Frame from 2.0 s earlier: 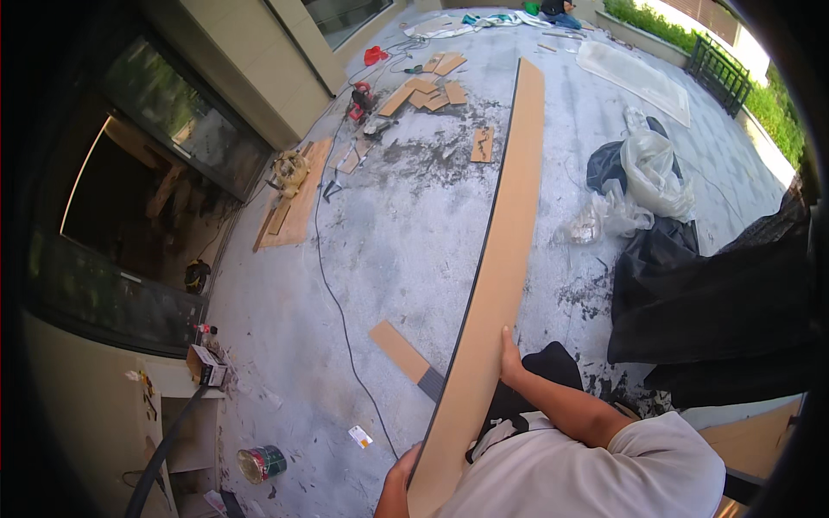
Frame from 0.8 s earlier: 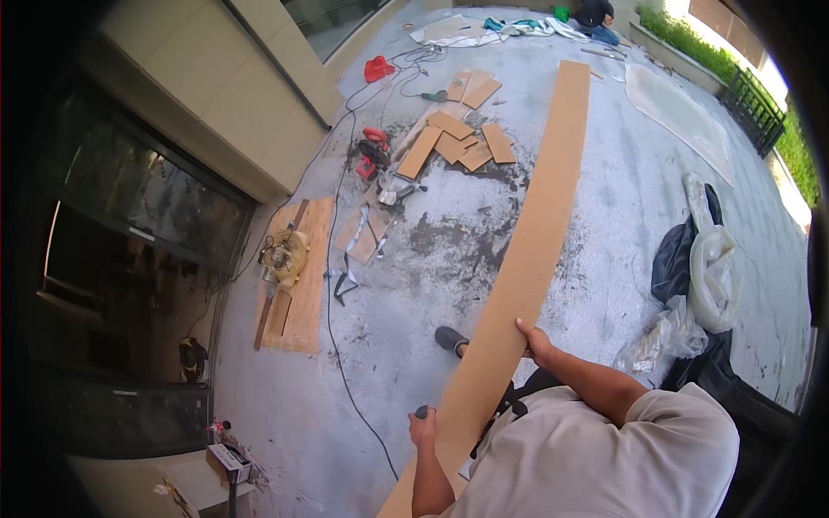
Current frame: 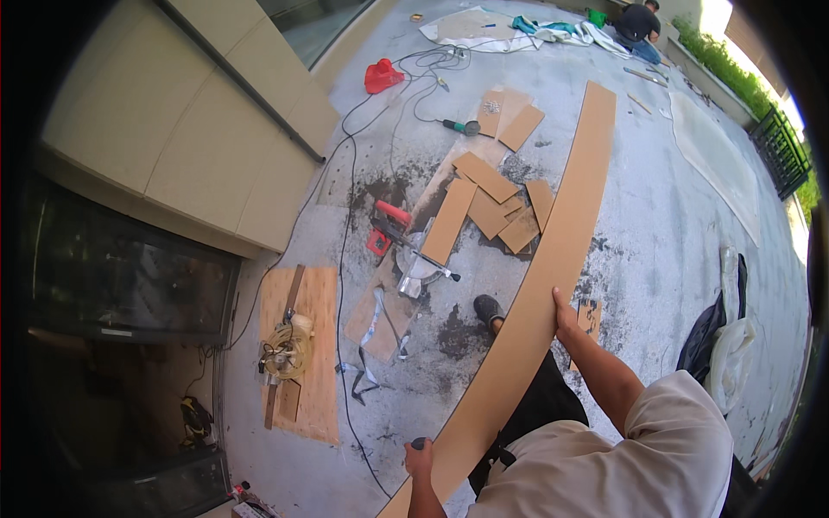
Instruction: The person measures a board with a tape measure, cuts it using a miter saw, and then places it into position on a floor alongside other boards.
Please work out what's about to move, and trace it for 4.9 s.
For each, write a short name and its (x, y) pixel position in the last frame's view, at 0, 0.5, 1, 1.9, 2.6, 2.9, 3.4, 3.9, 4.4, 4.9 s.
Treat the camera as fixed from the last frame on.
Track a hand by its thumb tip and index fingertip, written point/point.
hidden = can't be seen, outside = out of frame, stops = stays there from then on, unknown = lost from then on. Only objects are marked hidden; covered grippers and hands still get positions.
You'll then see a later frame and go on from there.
long tan board: (525, 334) (487, 283) (468, 273) (467, 277) (472, 277) (474, 276) (464, 284) (437, 284) (420, 272) (425, 258)
black tape measure: (418, 443) (405, 377) (401, 345) (402, 342) (403, 344) (405, 342) (403, 346) (385, 333) (368, 328) (425, 326)
short tan board offcut: (448, 220) (448, 220) (448, 220) (448, 220) (445, 218) (442, 202) (424, 204) stops
left hand: (426, 443)/(407, 448) (414, 373)/(398, 380) (409, 343)/(396, 346) (410, 339)/(396, 344) (410, 342)/(395, 345) (412, 340)/(398, 343) (411, 341)/(399, 344) (390, 329)/(381, 335) (371, 325)/(365, 329) (430, 325)/(417, 314)
right hand: (547, 290)/(541, 295) (514, 242)/(515, 255) (489, 253)/(489, 262) (482, 258)/(489, 263) (461, 218)/(463, 220) (466, 196)/(468, 191) (501, 264)/(500, 271) (462, 250)/(464, 257) (441, 244)/(447, 253) (434, 315)/(435, 318)

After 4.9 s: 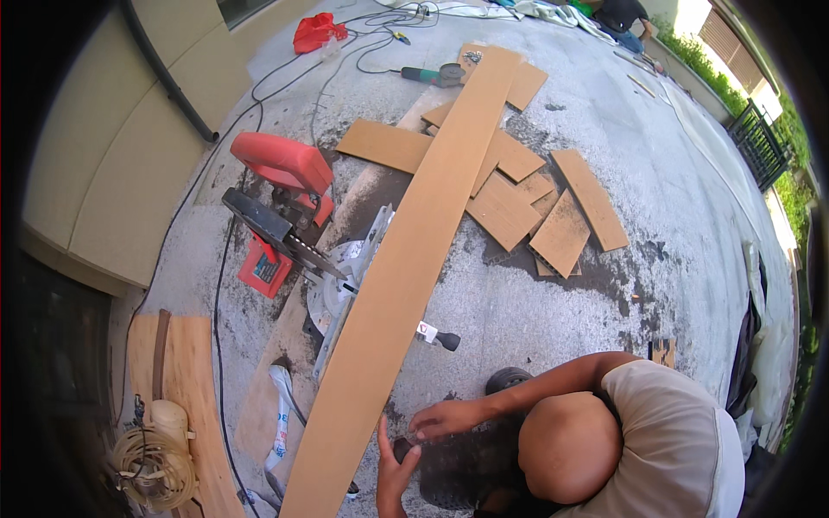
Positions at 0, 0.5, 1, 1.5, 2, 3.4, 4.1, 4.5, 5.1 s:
long tan board: (395, 298) (395, 298) (395, 298) (395, 298) (395, 298) (395, 298) (395, 298) (376, 327) (398, 281)
black tape measure: (403, 449) (447, 459) (434, 461) (408, 464) (372, 495) (324, 461) (331, 459) (332, 458) (341, 441)
left hand: (416, 450)/(380, 422) (464, 467)/(429, 435) outside (410, 456)/(406, 465) (369, 493)/(371, 502) (327, 454)/(328, 468) (332, 453)/(332, 466) (334, 454)/(332, 465) (342, 435)/(338, 450)
right hand: (422, 429)/(423, 430) (448, 458)/(447, 449) (534, 197)/(532, 201) (449, 339)/(439, 355) (493, 176)/(483, 185) (462, 290)/(456, 298) (465, 307)/(460, 314) (433, 276)/(431, 291) (450, 236)/(445, 256)

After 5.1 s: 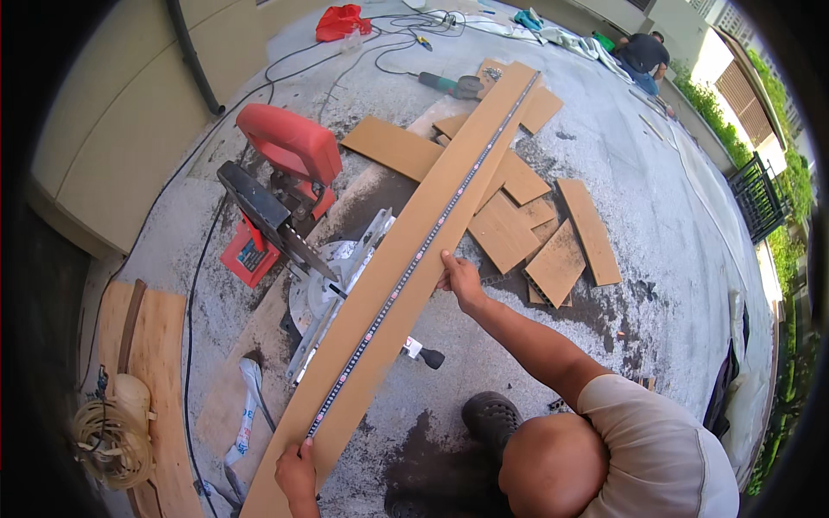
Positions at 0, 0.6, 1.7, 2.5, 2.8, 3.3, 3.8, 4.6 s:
long tan board: (389, 287) (397, 289) (397, 286) (395, 282) (394, 281) (378, 284) (373, 289) (364, 312)
black tape measure: (306, 447) (319, 425) (321, 423) (320, 422) (315, 423) (307, 418) (303, 412) (303, 409)
left hand: (308, 441)/(302, 455) (321, 421)/(316, 435) (323, 418)/(319, 432) (322, 418)/(316, 431) (321, 418)/(315, 432) (313, 412)/(308, 426) (308, 406)/(304, 423) (308, 403)/(306, 425)
right hand: (446, 249)/(438, 268) (461, 230)/(455, 252) (459, 226)/(452, 248) (463, 227)/(453, 241) (462, 227)/(452, 244) (456, 221)/(447, 239) (452, 217)/(447, 234) (451, 211)/(453, 229)

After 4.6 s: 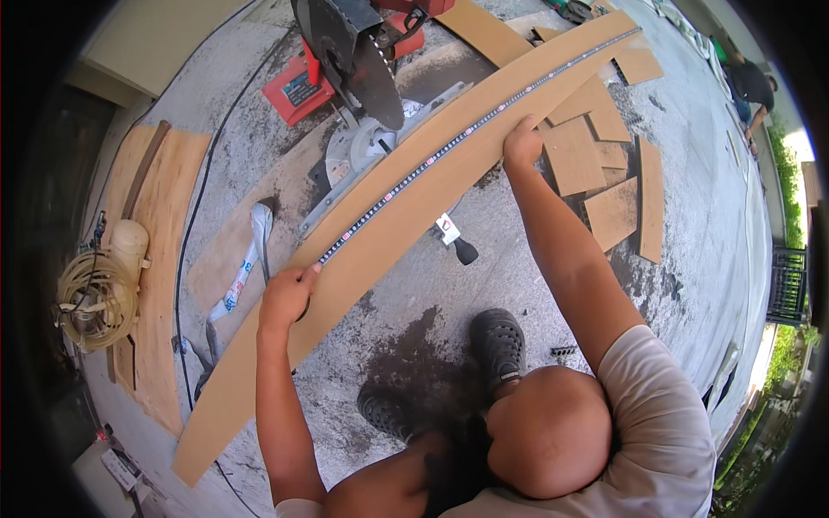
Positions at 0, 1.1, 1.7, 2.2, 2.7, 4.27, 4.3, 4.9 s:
long tan board: (402, 188) (380, 223) (394, 209) (400, 205) (413, 192) (401, 192) stops
black tape measure: (311, 272) (306, 310) (307, 307) (331, 280) (354, 255) (344, 251) stops
red miter saw: (364, 80) (364, 80) (364, 80) (364, 80) (364, 80) (346, 92) (350, 94) (350, 87)
left hand: (319, 266)/(309, 290) (310, 303)/(300, 322) (311, 305)/(300, 323) (339, 272)/(324, 294) (361, 247)/(345, 268) (354, 245)/(334, 273) stops
right hand: (531, 115)/(525, 134) (534, 111)/(526, 129) (521, 126)/(510, 144) (543, 106)/(535, 123) (555, 98)/(553, 118) (474, 237)/(471, 236) (473, 238)/(469, 236) (464, 245)/(473, 233)

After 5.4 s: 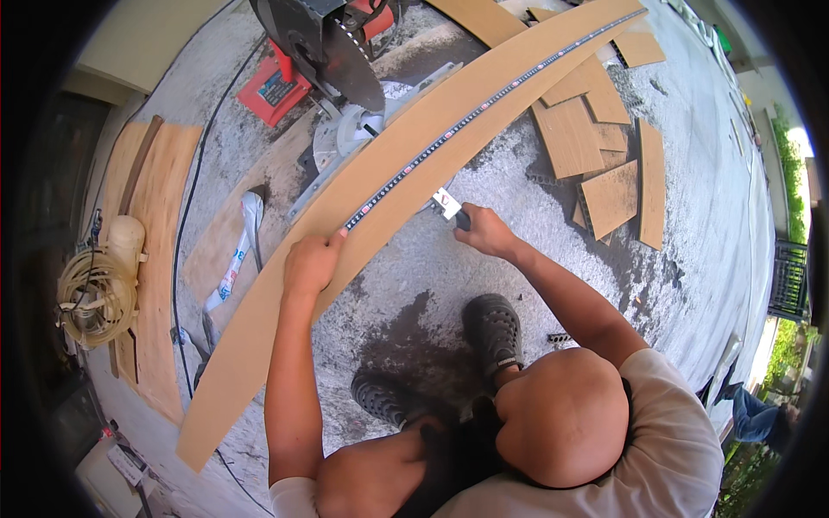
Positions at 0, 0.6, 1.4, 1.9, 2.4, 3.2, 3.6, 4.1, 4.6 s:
red miter saw: (341, 67) (338, 64) (338, 64) (338, 64) (338, 64) (352, 81) (373, 105) (354, 90) (337, 69)
right hand: (458, 232)/(464, 221) (469, 157)/(466, 172) (470, 143)/(452, 161) (473, 141)/(456, 159) (484, 124)/(483, 148) outside (483, 74)/(486, 7) (446, 13)/outside outside

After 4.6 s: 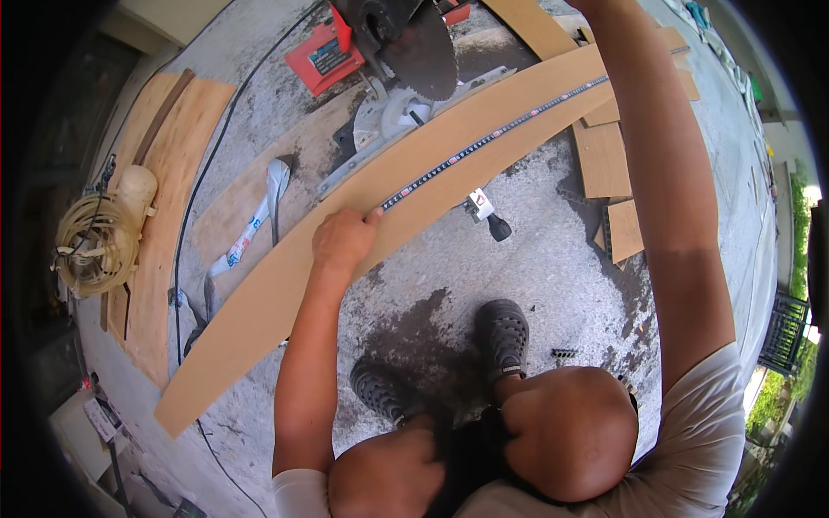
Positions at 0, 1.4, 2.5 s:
red miter saw: (402, 54) (396, 59) (423, 84)
left hand: (373, 215)/(356, 231) (386, 204)/(366, 223) (387, 203)/(367, 219)
right hand: outside (526, 137)/(507, 149) (543, 11)/outside

